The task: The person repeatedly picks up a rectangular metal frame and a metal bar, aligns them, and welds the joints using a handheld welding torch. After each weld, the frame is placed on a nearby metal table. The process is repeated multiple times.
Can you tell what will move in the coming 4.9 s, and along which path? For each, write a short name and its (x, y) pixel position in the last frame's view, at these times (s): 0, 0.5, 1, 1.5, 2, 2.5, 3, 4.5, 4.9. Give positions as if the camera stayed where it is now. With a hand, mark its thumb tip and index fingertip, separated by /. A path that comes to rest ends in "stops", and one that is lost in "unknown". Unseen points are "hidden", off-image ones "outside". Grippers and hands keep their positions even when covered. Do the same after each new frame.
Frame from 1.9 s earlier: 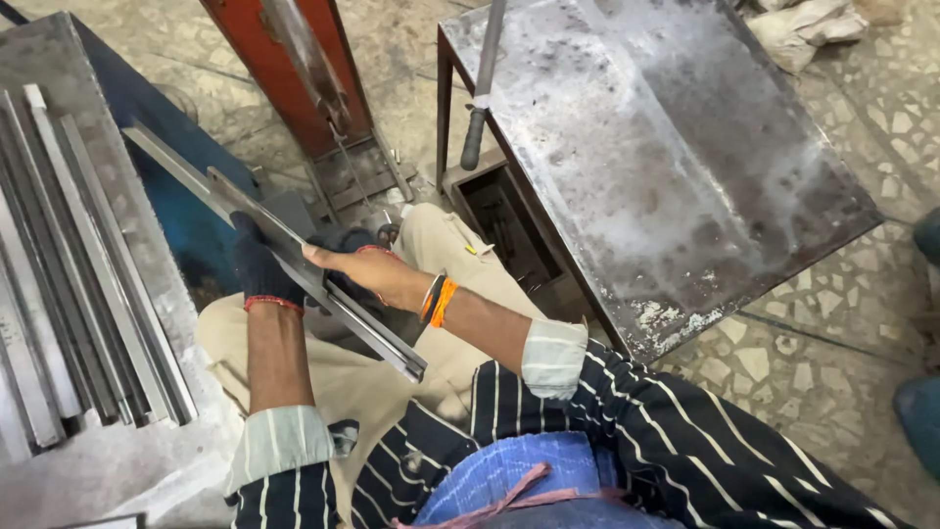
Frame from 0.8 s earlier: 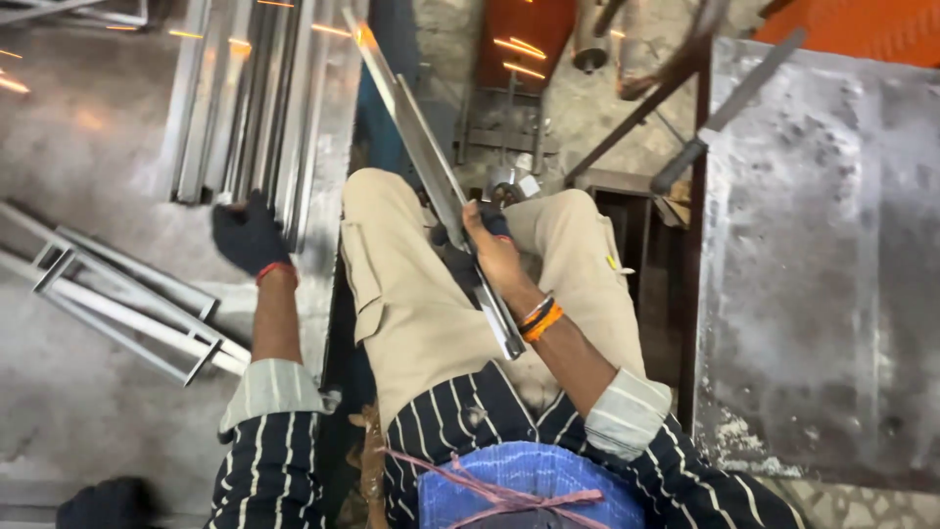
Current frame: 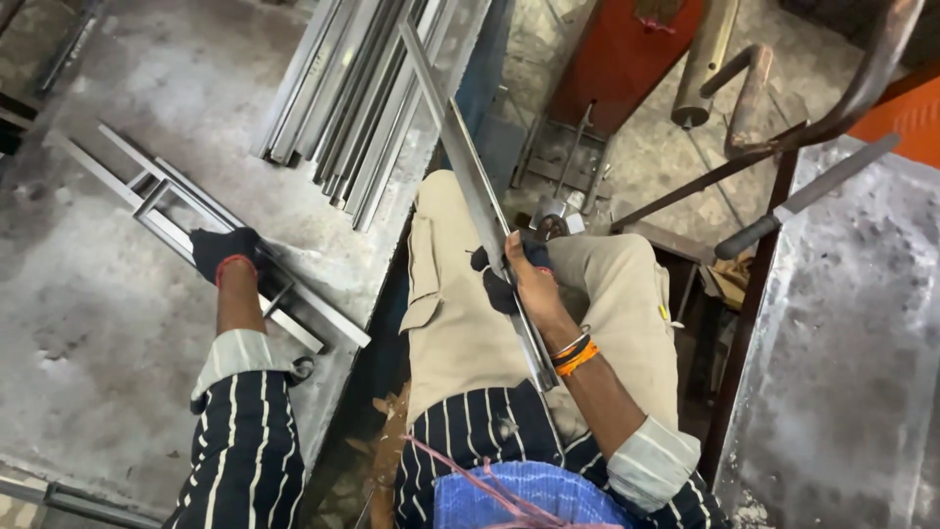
flat metal jig plate with rod: (477, 185) (489, 181) (555, 170) (545, 163) (559, 164) (588, 157) (610, 161) hidden hidden
long steel angle bar: (477, 209) (489, 207) (550, 195) (542, 197) (550, 188) (582, 184) (599, 184) (729, 289) (725, 255)
rectangular metal frame with side rail: (223, 242) (207, 69) (384, 111) (512, 124) (531, 162) (558, 153) (591, 155) (815, 254) (817, 188)
left hand: (243, 234)/(198, 234) (248, 145)/(234, 140) (349, 90)/(328, 46) (472, 107)/(482, 90) (488, 140)/(508, 119) (517, 169)/(536, 164) (550, 173)/(533, 114) (684, 236)/(699, 138) (709, 203)/(730, 197)
right hand: (515, 233)/(480, 264) (526, 231)/(490, 262) (587, 226)/(566, 245) (570, 248)/(545, 255) (582, 244)/(559, 248) (596, 241)/(570, 249) (614, 240)/(579, 247) (710, 343)/(691, 342) (701, 326)/(679, 309)

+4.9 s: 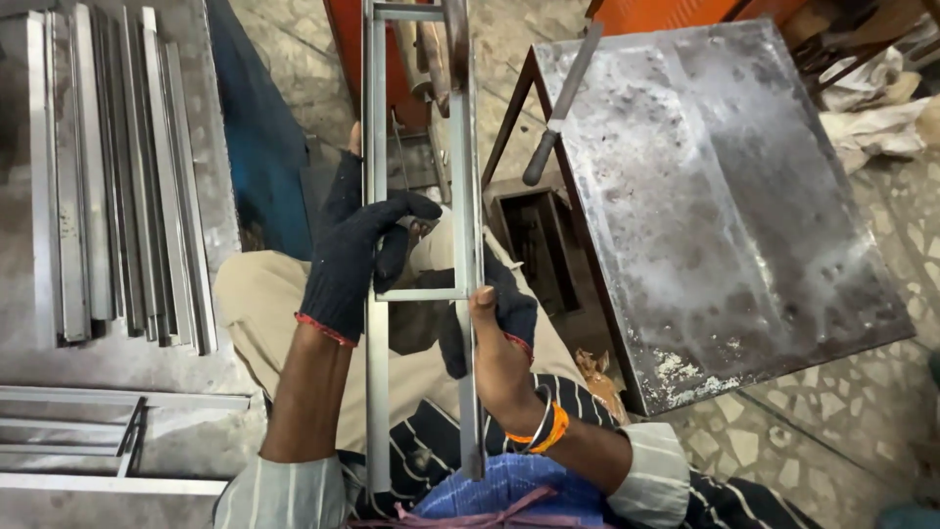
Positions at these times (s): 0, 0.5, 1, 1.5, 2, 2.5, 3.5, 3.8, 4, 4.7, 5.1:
flat metal jig plate with rod: hidden hidden hidden hidden hidden hidden (176, 462) (124, 462) (138, 360) (276, 288) (283, 294)
long steel angle bar: (466, 220) (466, 197) (472, 166) (467, 128) (436, 247) (437, 293) outside outside outside stops
rectangular metal frame with side rail: (416, 162) (414, 130) (414, 108) (413, 74) (375, 216) (376, 283) outside outside outside stops
left hand: (398, 198)/(417, 182) (395, 151)/(402, 124) (395, 113)/(399, 100) (393, 73)/(396, 72) (371, 237)/(376, 217) (364, 295)/(369, 262) (48, 495)/(32, 500) outside outside (248, 350)/(213, 339) (250, 343)/(213, 337)
right hand: (482, 289)/(461, 284) (486, 245)/(460, 266) (497, 209)/(470, 247) (491, 153)/(468, 165) (448, 347)/(423, 344) (441, 412)/(423, 415) (230, 464)/(296, 442) (169, 473)/(193, 465) (193, 400)/(180, 379) (298, 325)/(291, 321) (303, 331)/(297, 325)

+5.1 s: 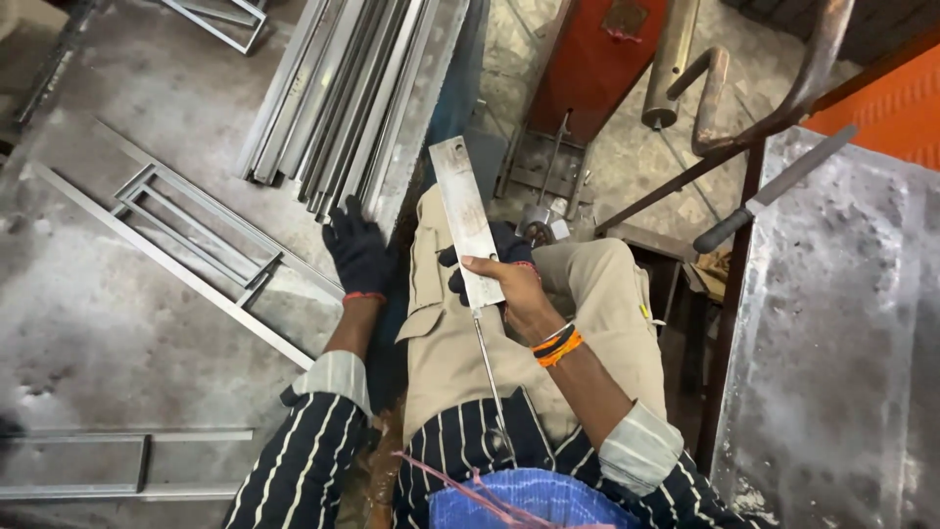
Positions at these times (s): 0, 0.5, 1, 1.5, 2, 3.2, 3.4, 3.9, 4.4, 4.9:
flat metal jig plate with rod: (466, 220) (477, 215) (525, 188) (561, 88) (588, 109) (479, 178) (477, 192) (478, 202) stops
long steel angle bar: hidden (416, 103) (483, 69) (549, 100) (571, 193) (472, 199) (473, 216) (474, 228) stops
rectangular metal frame with side rail: (201, 228) (201, 228) (201, 228) (201, 228) (201, 228) (201, 228) (201, 228) (186, 208) (203, 195) (201, 193)
left hand: (393, 246)/(368, 226) (414, 223)/(396, 195) (491, 145)/(496, 150) (546, 212)/(539, 184) (524, 195)/(542, 204) (429, 137)/(446, 178) (382, 177)/(379, 195) (258, 237)/(255, 254) (271, 216)/(279, 203) (245, 217)/(240, 198)
right hand: (468, 261)/(458, 253) (480, 246)/(469, 254) (528, 209)/(523, 204) (550, 179)/(545, 152) (589, 171)/(570, 159) (527, 232)/(476, 265) (522, 240)/(477, 276) (516, 242)/(476, 277) stops

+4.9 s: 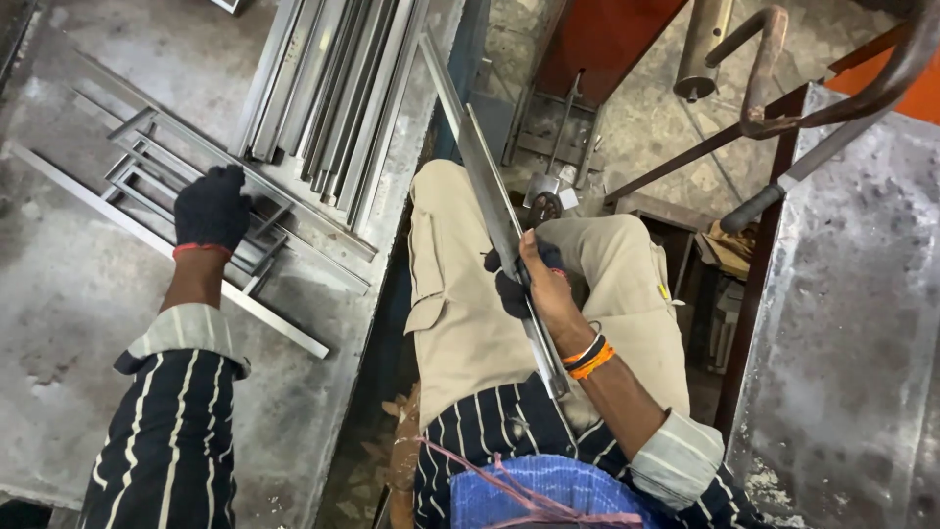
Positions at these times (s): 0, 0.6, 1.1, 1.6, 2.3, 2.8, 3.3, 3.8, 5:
flat metal jig plate with rod: (492, 188) (484, 194) (492, 196) (494, 192) (515, 165) (576, 154) (703, 170) (791, 217) hidden
long steel angle bar: (491, 217) (484, 222) (491, 222) (486, 214) (493, 190) (543, 186) (639, 204) (690, 235) (729, 178)
rectangular metal frame with side rail: (201, 173) (201, 186) (197, 194) (270, 20) (432, 125) (510, 148) (647, 162) (745, 183) (790, 94)
left hand: (248, 201)/(243, 180) (250, 214)/(264, 179) (241, 201)/(258, 179) (276, 39)/outside (418, 53)/outside (493, 59)/(432, 24) (632, 152)/(599, 73) (710, 177)/(699, 82) (763, 95)/(766, 78)
right hand: (532, 232)/(491, 268) (524, 235)/(485, 272) (532, 234)/(490, 273) (536, 237)/(493, 273) (556, 246)/(493, 264) (605, 234)/(576, 259) (690, 290)/(637, 301) (744, 328)/(687, 342) (778, 245)/(703, 264)

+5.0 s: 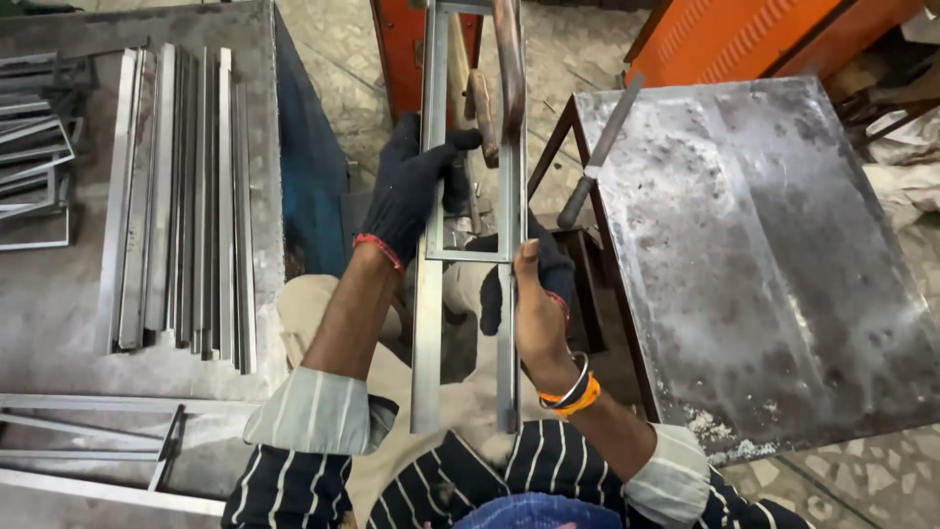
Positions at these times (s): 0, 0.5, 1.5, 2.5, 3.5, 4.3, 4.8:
flat metal jig plate with rod: hidden hidden hidden hidden (315, 279) (332, 292) (352, 252)
long steel angle bar: (511, 198) (505, 158) (480, 268) (253, 324) outside stops
rectangular metal frame with side rail: (468, 140) (460, 106) (420, 242) (137, 378) outside stops
long steel angle bar: hidden hidden hidden hidden hidden (257, 231) (249, 144)
left hand: (458, 145)/(458, 131) (444, 91)/(423, 62) (416, 231)/(427, 213) (188, 345)/(171, 335) (235, 358)/(233, 350) (295, 339)/(254, 321) (313, 229)/(331, 239)
right hand: (533, 247)/(494, 285) (523, 191)/(512, 214) (464, 370)/(444, 372) (299, 366)/(330, 354) (333, 320)/(322, 309) (348, 332)/(337, 315) (361, 275)/(369, 286)

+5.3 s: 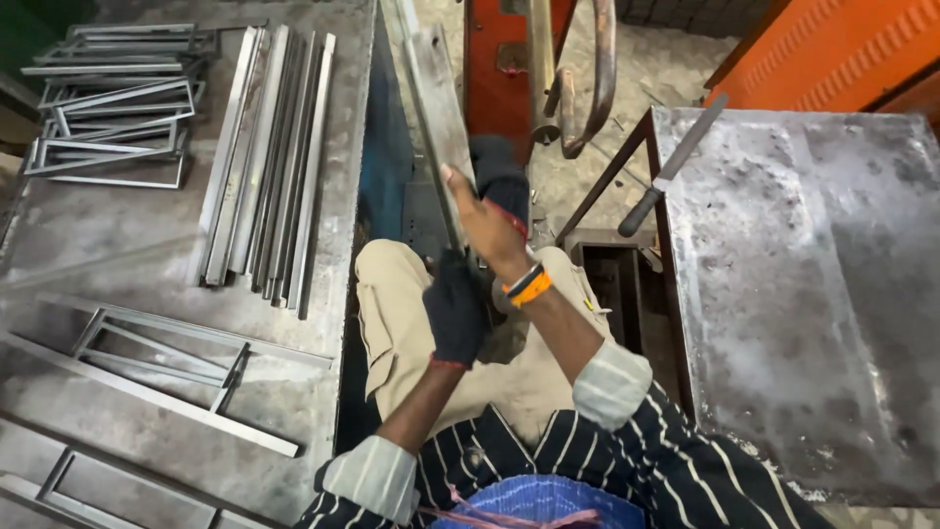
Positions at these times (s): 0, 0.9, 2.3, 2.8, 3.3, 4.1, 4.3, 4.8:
flat metal jig plate with rod: (444, 118) (369, 244) (376, 266) (375, 242) (409, 214) hidden hidden hidden
long steel angle bar: (432, 132) (366, 251) (382, 286) (378, 258) (415, 245) (536, 250) (584, 272) (597, 240)
rectangular metal frame with side rail: hidden (142, 352) (113, 223) (286, 215) (354, 223) (489, 207) (542, 219) (568, 179)
left hand: (456, 265)/(467, 270) (335, 204)/(363, 213) (119, 209)/(100, 212) (275, 169)/(213, 134) (337, 175)/(292, 142) (465, 204)/(441, 153) (521, 206)/(494, 148) (545, 173)/(515, 105)
right hand: (451, 186)/(439, 180) (413, 282)/(401, 281) (431, 284)/(404, 325) (424, 292)/(396, 327) (450, 277)/(440, 304) (568, 307)/(534, 332) (613, 337)/(569, 358) (619, 296)/(568, 303)

